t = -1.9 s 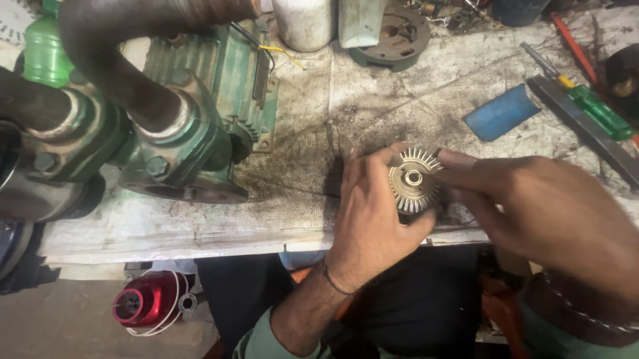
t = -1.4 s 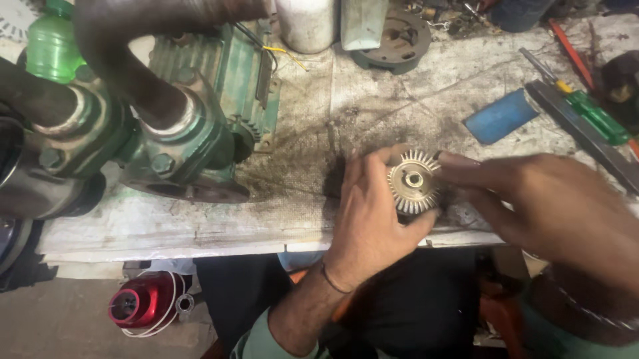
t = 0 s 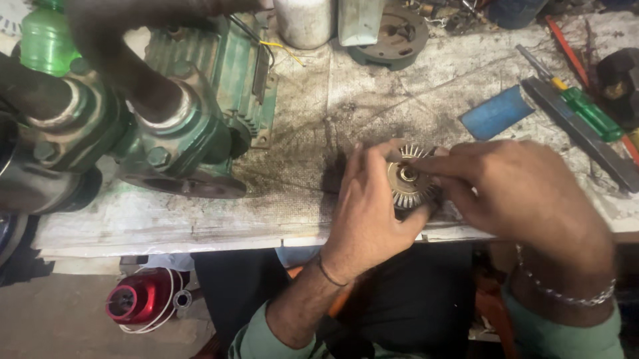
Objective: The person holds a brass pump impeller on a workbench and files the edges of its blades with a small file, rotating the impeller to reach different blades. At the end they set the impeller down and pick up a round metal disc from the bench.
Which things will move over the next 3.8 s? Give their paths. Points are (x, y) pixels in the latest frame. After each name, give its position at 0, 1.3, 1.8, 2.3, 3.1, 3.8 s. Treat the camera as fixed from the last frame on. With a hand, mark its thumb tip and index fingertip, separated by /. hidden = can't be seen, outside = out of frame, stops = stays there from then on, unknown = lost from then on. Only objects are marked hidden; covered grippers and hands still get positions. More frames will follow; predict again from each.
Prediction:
small dark abrasive piece: (397, 157) (406, 160) (406, 163) (407, 164) (420, 164) hidden
left hand: (431, 204)/(394, 142) (431, 203)/(383, 137) (433, 208)/(395, 139) (430, 209)/(380, 136) (434, 206)/(391, 134) (438, 207)/(373, 130)
right hand: (446, 181)/(418, 166) (432, 184)/(409, 161) (434, 189)/(416, 170) (443, 187)/(419, 170) (434, 190)/(418, 168) (461, 188)/(449, 166)

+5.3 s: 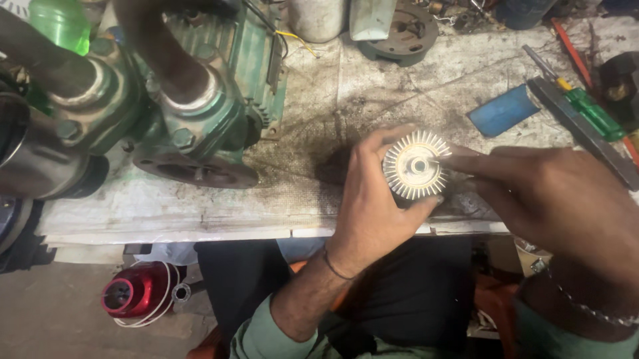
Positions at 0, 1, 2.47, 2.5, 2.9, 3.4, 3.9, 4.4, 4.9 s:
brass pump impeller: (416, 165) (417, 184) (421, 159) (419, 158) (412, 154) (407, 147) (410, 145) (411, 140) (404, 157)
small dark abrasive piece: hidden hidden hidden hidden (415, 168) (410, 178) (417, 166) (416, 162) (402, 184)
left hand: (436, 200)/(394, 130) (403, 200)/(458, 149) (417, 159)/(432, 132) (416, 156)/(430, 131) (408, 153)/(424, 125) (397, 144)/(416, 116) (403, 141)/(420, 118) (408, 141)/(418, 113) (392, 145)/(418, 127)
right hand: (477, 192)/(448, 159) (443, 198)/(440, 173) (439, 204)/(435, 199) (441, 199)/(434, 193) (441, 194)/(426, 178) (439, 194)/(419, 176) (447, 182)/(432, 167) (456, 193)/(434, 175) (435, 217)/(417, 184)

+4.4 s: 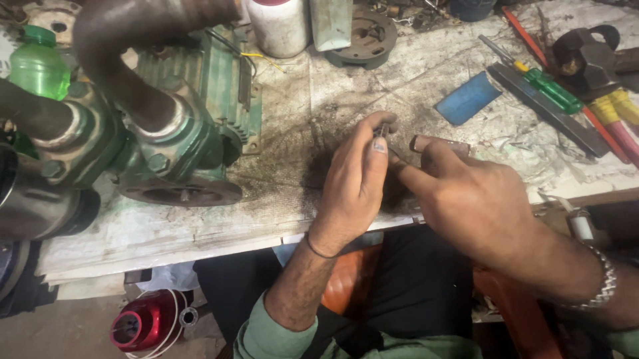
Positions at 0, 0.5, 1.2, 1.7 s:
brass pump impeller: (382, 141) (377, 158) (368, 164) (373, 157)
small dark abrasive piece: (393, 161) (384, 183) (381, 197) (376, 184)
left hand: (379, 142)/(386, 115) (364, 148)/(386, 127) (356, 155)/(382, 137) (369, 147)/(394, 125)
right hand: (435, 185)/(412, 171) (420, 211)/(398, 182) (404, 216)/(387, 196) (414, 211)/(387, 192)

